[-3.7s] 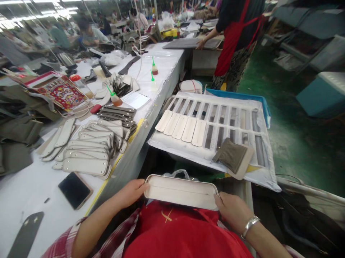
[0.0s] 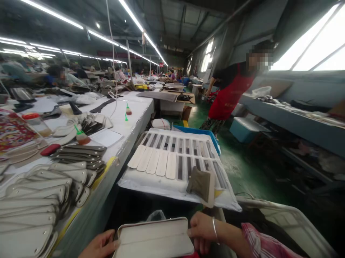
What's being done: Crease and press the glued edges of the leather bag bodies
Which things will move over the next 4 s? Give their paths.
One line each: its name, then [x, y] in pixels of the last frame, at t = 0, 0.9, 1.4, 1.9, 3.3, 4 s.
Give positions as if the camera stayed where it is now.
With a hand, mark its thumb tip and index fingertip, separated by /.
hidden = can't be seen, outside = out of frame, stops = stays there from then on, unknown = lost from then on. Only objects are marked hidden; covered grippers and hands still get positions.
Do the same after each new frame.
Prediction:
olive bag body with cream base: [154, 239] [162, 252] [159, 251] [153, 249] [150, 247] [151, 252]
left hand: [121, 239]/[113, 249] [173, 231]/[178, 231] [167, 236]/[175, 228] [154, 234]/[166, 231] [111, 249]/[130, 234] outside
right hand: [186, 235]/[194, 238] [184, 226]/[181, 229] [180, 227]/[184, 231] [176, 226]/[169, 224] [146, 229]/[144, 231] outside

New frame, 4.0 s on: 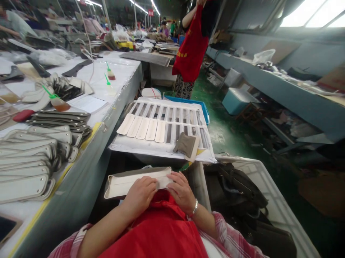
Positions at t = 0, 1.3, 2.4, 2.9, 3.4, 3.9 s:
olive bag body with cream base: [139, 183] [138, 179] [138, 175] [138, 174] [137, 174] [134, 173]
left hand: [156, 189]/[157, 191] [155, 181]/[155, 182] [144, 178]/[142, 181] [128, 182]/[129, 183] [124, 181]/[124, 183] [105, 185]/[106, 188]
right hand: [169, 188]/[166, 188] [162, 179]/[161, 193] [147, 179]/[148, 191] [142, 180]/[138, 192] [132, 182]/[133, 195] [122, 183]/[116, 199]

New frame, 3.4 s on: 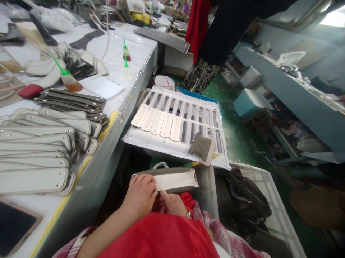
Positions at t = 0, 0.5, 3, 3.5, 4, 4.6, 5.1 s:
olive bag body with cream base: [164, 181] [163, 182] hidden hidden hidden [178, 192] [174, 188]
small olive pouch with cream base: [203, 148] [203, 148] [202, 146] [200, 140] [202, 146] [198, 145] [198, 145]
yellow plastic creasing tool: [215, 156] hidden hidden [211, 151] [227, 160] [216, 186] [202, 183]
left hand: [154, 190]/[154, 192] [135, 194]/[135, 196] [203, 161]/[211, 150] [210, 136]/[210, 137] [215, 151]/[211, 150] [191, 177]/[191, 174] [199, 178]/[202, 176]
right hand: [159, 189]/[158, 203] [149, 190]/[144, 207] [220, 149]/[214, 151] [212, 152]/[212, 153] [225, 158]/[224, 158] [229, 186]/[221, 193] [207, 176]/[210, 183]

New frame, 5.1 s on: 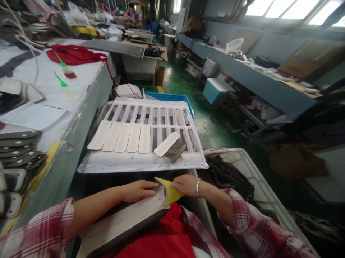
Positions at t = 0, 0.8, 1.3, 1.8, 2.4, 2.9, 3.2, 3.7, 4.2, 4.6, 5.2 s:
olive bag body with cream base: [124, 221] [127, 207] [126, 206] [127, 211] [130, 218] [135, 222] [129, 230] [134, 227] [126, 225] [127, 227] [127, 223]
yellow plastic creasing tool: [172, 191] [167, 182] [167, 185] [169, 190] [170, 192] [173, 196] [178, 205] [184, 197] [183, 206] [183, 214] [180, 210]
left hand: [156, 194]/[164, 188] [152, 198]/[162, 193] [158, 173]/[161, 185] [162, 180]/[159, 195] [166, 195]/[170, 197] [171, 208]/[170, 194] [167, 219]/[164, 191] [163, 202]/[159, 190] [165, 214]/[159, 185] [164, 211]/[163, 187] [160, 209]/[166, 183]
right hand: [171, 185]/[176, 191] [153, 174]/[163, 176] [153, 176]/[161, 178] [154, 177]/[163, 182] [154, 182]/[163, 184] [160, 185]/[167, 188] [165, 190]/[173, 193] [180, 190]/[185, 197] unknown

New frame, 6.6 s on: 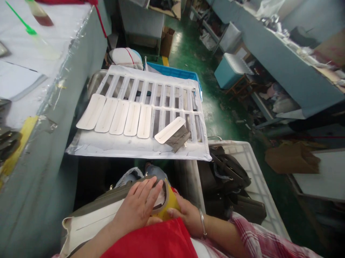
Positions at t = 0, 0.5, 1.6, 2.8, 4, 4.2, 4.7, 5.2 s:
olive bag body with cream base: [113, 215] [108, 229] [111, 228] [107, 220] [110, 222] [108, 221] [105, 228] [97, 242]
yellow plastic creasing tool: [170, 205] [167, 212] [161, 191] [70, 210] [86, 210] [88, 209] [99, 211] [134, 219]
left hand: [161, 219]/[161, 183] [163, 223]/[160, 185] [150, 240]/[147, 204] [18, 233]/[65, 205] [35, 231]/[77, 210] [44, 226]/[80, 209] [44, 222]/[77, 208] [48, 242]/[77, 217]
right hand: [168, 210]/[162, 194] [167, 213]/[165, 209] [151, 191]/[150, 188] [18, 236]/[57, 206] [35, 237]/[68, 211] [33, 233]/[73, 208] [63, 217]/[82, 206] [110, 203]/[135, 204]

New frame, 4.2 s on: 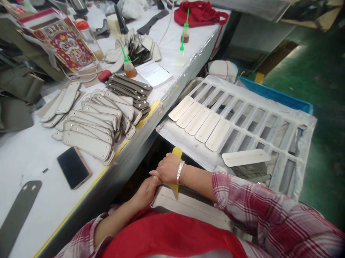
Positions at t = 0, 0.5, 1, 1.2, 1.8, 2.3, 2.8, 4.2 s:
olive bag body with cream base: [190, 206] [190, 211] [180, 215] [177, 221] [191, 228] [205, 221] [194, 214] [195, 203]
yellow plastic creasing tool: [174, 184] [180, 191] [217, 227] outside [183, 254] [185, 229] [166, 230] hidden
left hand: [157, 176]/[168, 180] [162, 175]/[170, 178] [161, 189]/[168, 184] [162, 190]/[167, 185] [142, 195]/[162, 188] [158, 180]/[173, 183] [147, 178]/[165, 180] [162, 172]/[167, 172]
right hand: [150, 175]/[162, 175] [163, 178]/[168, 178] [211, 199]/[214, 213] [213, 233]/[203, 246] outside [185, 240]/[190, 243] [164, 233]/[167, 233] unknown

